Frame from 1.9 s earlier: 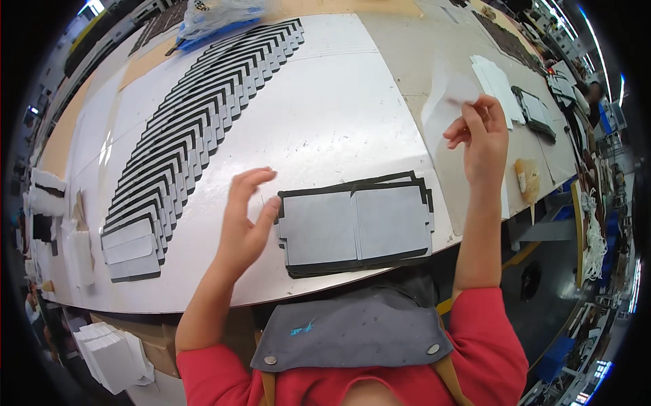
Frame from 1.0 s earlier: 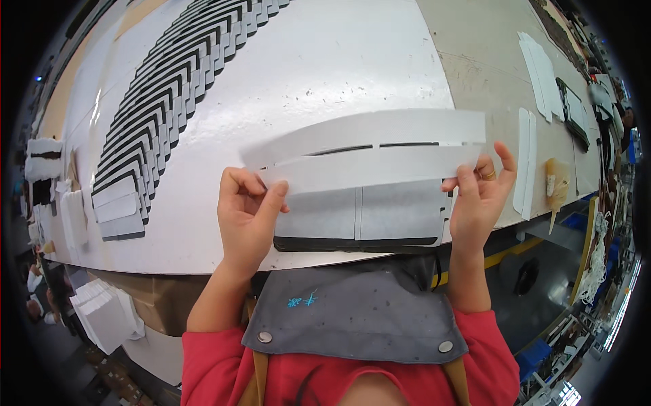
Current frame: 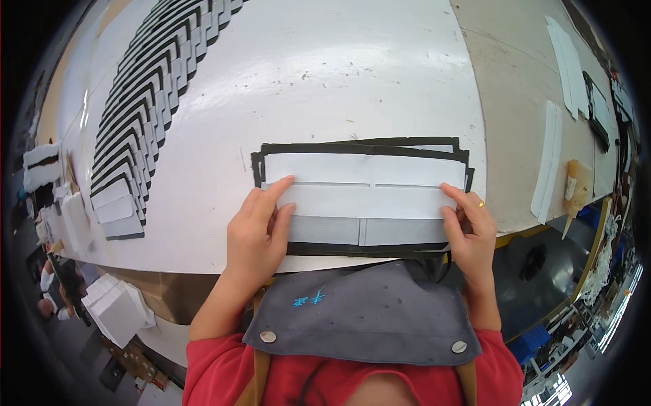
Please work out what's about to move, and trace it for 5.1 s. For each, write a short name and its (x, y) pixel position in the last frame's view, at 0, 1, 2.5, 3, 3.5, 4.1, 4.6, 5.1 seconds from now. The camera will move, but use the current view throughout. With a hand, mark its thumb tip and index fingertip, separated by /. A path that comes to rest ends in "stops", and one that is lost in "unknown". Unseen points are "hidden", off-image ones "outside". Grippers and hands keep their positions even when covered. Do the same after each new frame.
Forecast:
white slotted interlining strip: (370, 186) (362, 183) (371, 187) (370, 184) (375, 179) (375, 174) (354, 188) (257, 189)
gray panel with black edges: (364, 208) (364, 208) (364, 208) (364, 208) (364, 208) (370, 203) (346, 218) (243, 218)
left hand: (290, 207)/(291, 179) (284, 205)/(287, 174) (350, 203)/(368, 192) (352, 204)/(373, 184) (341, 203)/(371, 184) (256, 183)/(253, 149) (258, 180)/(247, 139) (173, 197)/(158, 172)
right hand: (447, 210)/(447, 187) (447, 209)/(447, 181) (402, 153)/(400, 148) (381, 210)/(377, 172) (432, 197)/(427, 156) (416, 157)/(415, 146) (413, 168)/(415, 163) (323, 170)/(329, 147)

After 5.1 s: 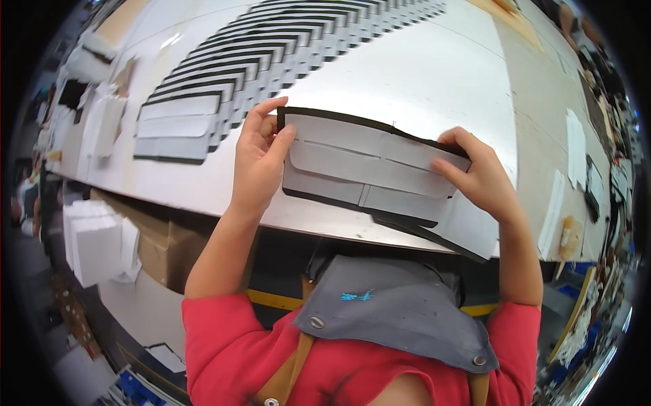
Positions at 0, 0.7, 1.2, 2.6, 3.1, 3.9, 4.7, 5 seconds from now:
white slotted interlining strip: (378, 157) (173, 123) (186, 123) (165, 129) stops
gray panel with black edges: (371, 171) (172, 136) (186, 137) (163, 141) stops
white slotted interlining strip: (552, 213) (552, 213) (552, 213) (563, 144) (496, 163) (433, 210) (435, 212) (430, 210)
left hand: (289, 130)/(284, 101) (134, 119)/(127, 111) (142, 119)/(135, 111) (446, 166)/(459, 146) (450, 146)/(443, 144) (389, 195)/(404, 175) (389, 194)/(407, 171) (387, 195)/(407, 170)
right hand: (440, 159)/(444, 147) (210, 106)/(221, 114) (335, 97)/(343, 106) (575, 158)/(573, 152) (553, 195)/(550, 180) (487, 243)/(493, 226) (488, 242)/(492, 221) (489, 241)/(494, 218)

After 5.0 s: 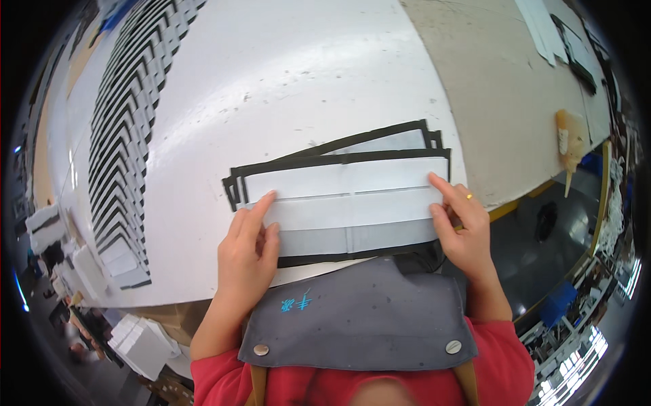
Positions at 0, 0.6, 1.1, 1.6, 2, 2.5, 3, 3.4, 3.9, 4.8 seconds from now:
white slotted interlining strip: (350, 194) (351, 194) (350, 194) (352, 194) (352, 192) (351, 194) (351, 194) (353, 193) (351, 193) (342, 205)
left hand: (273, 230)/(275, 194) (271, 228)/(273, 195) (331, 216)/(344, 197) (329, 222)/(344, 201) (329, 223)/(343, 205) (332, 223)/(342, 208) (327, 218)/(345, 208) (333, 213)/(343, 198) (334, 215)/(354, 195) (267, 214)/(271, 185)
right hand: (437, 207)/(433, 178) (444, 197)/(442, 175) (372, 161)/(370, 153) (379, 174)/(375, 173) (371, 168)/(368, 162) (376, 171)/(370, 166) (373, 168)/(374, 165) (371, 163)/(373, 159) (368, 217)/(357, 179) (398, 168)/(395, 150)

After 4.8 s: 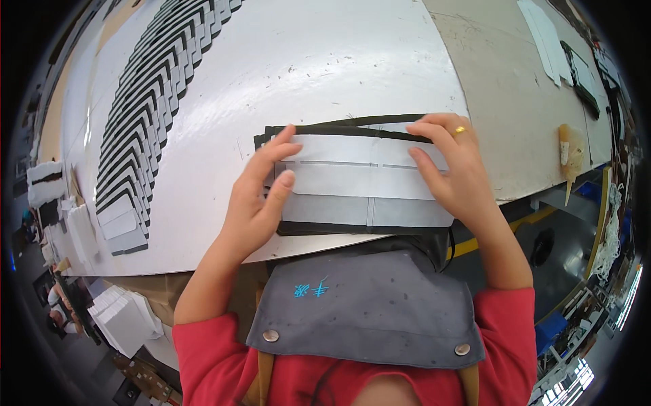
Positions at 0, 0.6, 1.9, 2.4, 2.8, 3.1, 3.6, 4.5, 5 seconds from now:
white slotted interlining strip: (373, 165) (378, 166) (376, 171) (346, 161) (347, 162) (346, 166) (342, 165) (178, 219) (99, 260)
gray panel with black edges: (371, 183) (373, 183) (373, 186) (343, 179) (346, 180) (344, 183) (338, 182) (185, 230) (106, 262)
left hand: (292, 178)/(300, 151) (295, 186)/(305, 176) (271, 167)/(256, 134) (280, 163)/(283, 123) (408, 213)/(414, 158) (344, 199)/(316, 146) (259, 178)/(240, 144) (149, 212)/(133, 197) (97, 235)/(90, 230)
right hand: (419, 151)/(418, 134) (400, 140)/(402, 139) (415, 157)/(416, 157) (452, 142)/(445, 134) (446, 148)/(442, 134) (445, 150)/(443, 138) (437, 162)/(436, 148) (310, 157)/(311, 149) (128, 208)/(141, 210)

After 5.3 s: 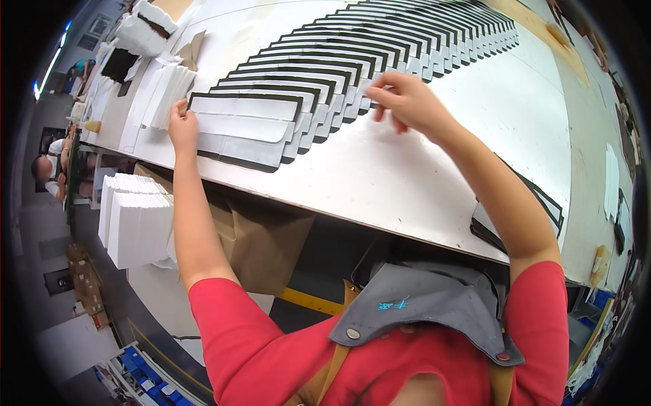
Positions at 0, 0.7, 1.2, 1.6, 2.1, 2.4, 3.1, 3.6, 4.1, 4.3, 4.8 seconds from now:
white slotted interlining strip: (240, 118) (258, 98) (258, 98) (258, 98) (258, 98) (258, 98) hidden hidden hidden hidden hidden
gray panel with black edges: (237, 131) (255, 114) (255, 114) (255, 114) (255, 114) (255, 114) hidden hidden hidden hidden hidden
left hand: (190, 111)/(185, 101) (234, 103)/(234, 91) (295, 104)/(300, 96) (308, 78)/(304, 77) (323, 63)/(324, 58) (335, 50)/(328, 51) (350, 37)/(351, 33) (361, 20)/(356, 20) (365, 13)/(366, 15) (371, 9)/(370, 12) (372, 2)/(373, 2)
right hand: (367, 91)/(371, 99) (522, 150)/(516, 151) (548, 187)/(542, 183) (555, 197)/(549, 194) (557, 208)/(551, 204) unknown

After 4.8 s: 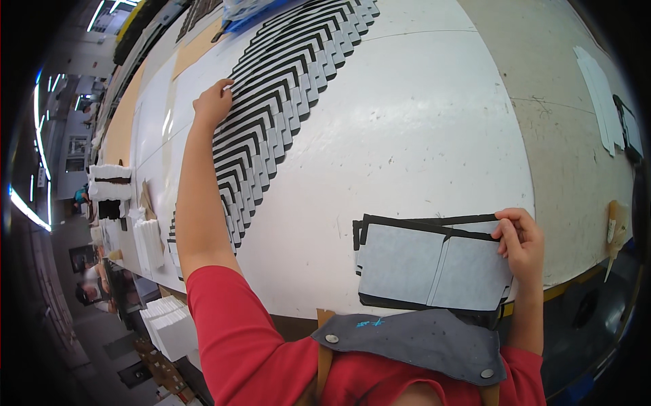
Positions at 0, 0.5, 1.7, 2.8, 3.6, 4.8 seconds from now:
left hand: (226, 91)/(231, 85) (230, 79)/(236, 75) (248, 46)/(253, 39) (420, 243)/(442, 220) (427, 204)/(410, 206) (378, 206)/(375, 207)
right hand: (503, 221)/(497, 217) (502, 226)/(497, 220) (502, 233)/(497, 226) (502, 243)/(506, 229) (522, 378)/(526, 380) (586, 105)/(592, 108)

